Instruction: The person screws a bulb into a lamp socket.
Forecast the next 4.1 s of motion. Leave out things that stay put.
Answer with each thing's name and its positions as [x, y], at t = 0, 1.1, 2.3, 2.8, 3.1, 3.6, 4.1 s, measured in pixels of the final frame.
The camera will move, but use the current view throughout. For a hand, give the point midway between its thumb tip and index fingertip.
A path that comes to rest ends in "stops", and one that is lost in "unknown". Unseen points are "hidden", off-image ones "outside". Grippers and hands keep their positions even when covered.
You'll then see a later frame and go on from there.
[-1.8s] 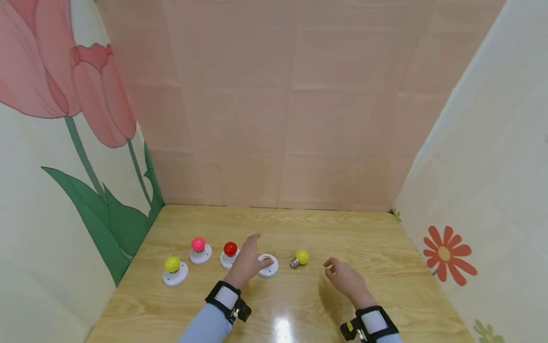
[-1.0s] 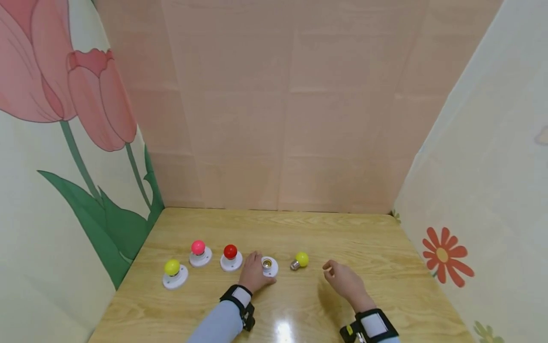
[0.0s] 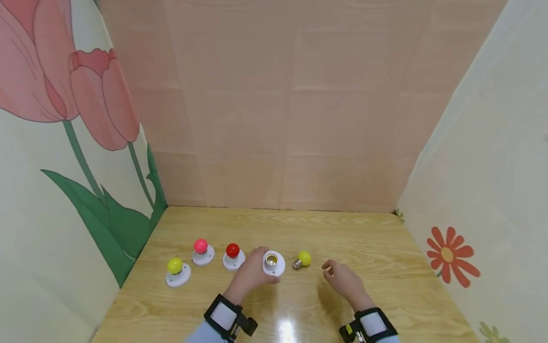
white lamp socket: [273, 263] [278, 273] [282, 275] stops
yellow light bulb: [304, 259] [304, 260] [294, 236] [282, 261] stops
left hand: [289, 266] [295, 278] [299, 280] [301, 275] stops
right hand: [338, 271] [322, 250] [303, 236] [293, 262] stops

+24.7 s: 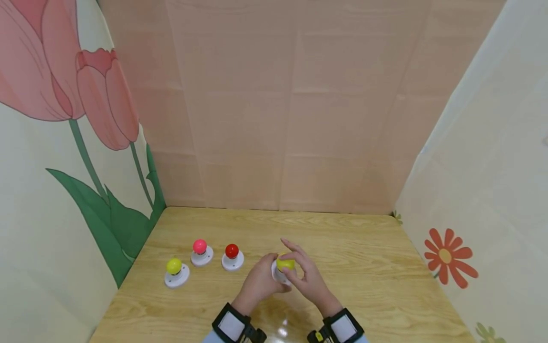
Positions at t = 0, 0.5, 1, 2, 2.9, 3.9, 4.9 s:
white lamp socket: [282, 272] [281, 273] [282, 273] [283, 273] [282, 271] [281, 271] [219, 268]
yellow light bulb: [285, 264] [285, 263] [285, 264] [284, 263] [283, 261] [281, 259] [216, 259]
left hand: [299, 272] [299, 274] [300, 274] [300, 273] [301, 271] [298, 270] [232, 267]
right hand: [295, 264] [295, 264] [294, 264] [294, 262] [299, 256] [341, 262] [336, 265]

